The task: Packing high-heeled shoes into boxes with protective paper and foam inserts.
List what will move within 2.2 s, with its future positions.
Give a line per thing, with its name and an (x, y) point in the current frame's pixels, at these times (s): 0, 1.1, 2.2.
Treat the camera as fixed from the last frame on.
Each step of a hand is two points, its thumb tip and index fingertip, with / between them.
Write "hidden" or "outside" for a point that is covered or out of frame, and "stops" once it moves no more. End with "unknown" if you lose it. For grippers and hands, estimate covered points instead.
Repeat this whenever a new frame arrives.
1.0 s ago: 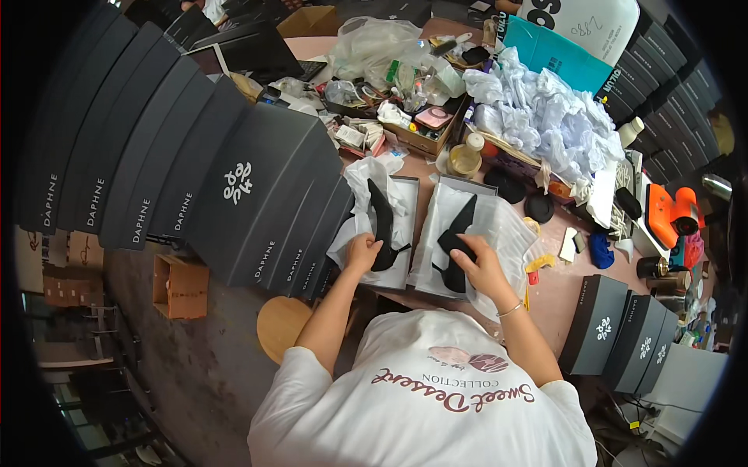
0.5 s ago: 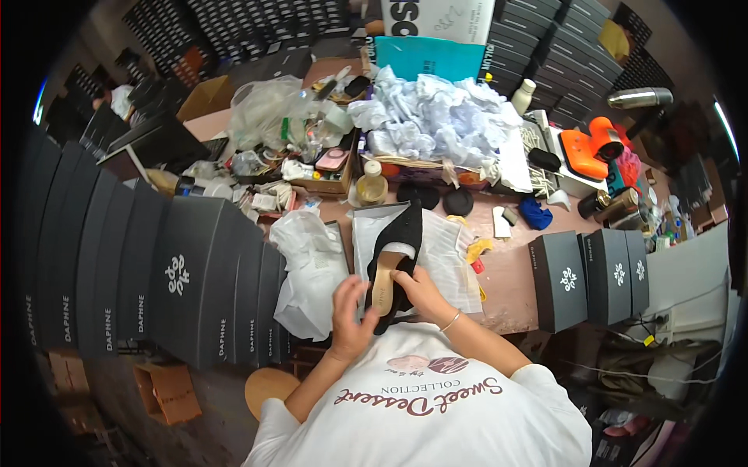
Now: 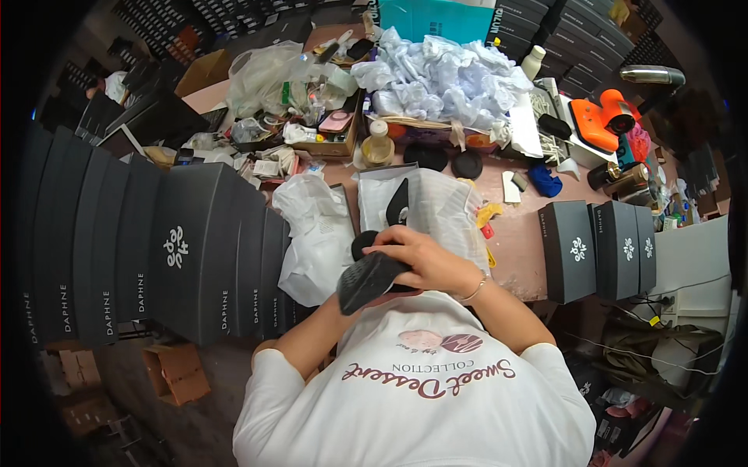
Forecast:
black high-heeled shoe: (372, 278) (337, 209) (392, 247)
black high-heeled shoe: (399, 210) (399, 210) (456, 224)
small black cleaning pad: (365, 243) (468, 236) (503, 222)
left hand: (387, 256)/(405, 252) (359, 218)/(377, 218) (400, 238)/(415, 244)
right hand: (391, 278)/(369, 250) (478, 248)/(471, 235) (478, 220)/(431, 222)

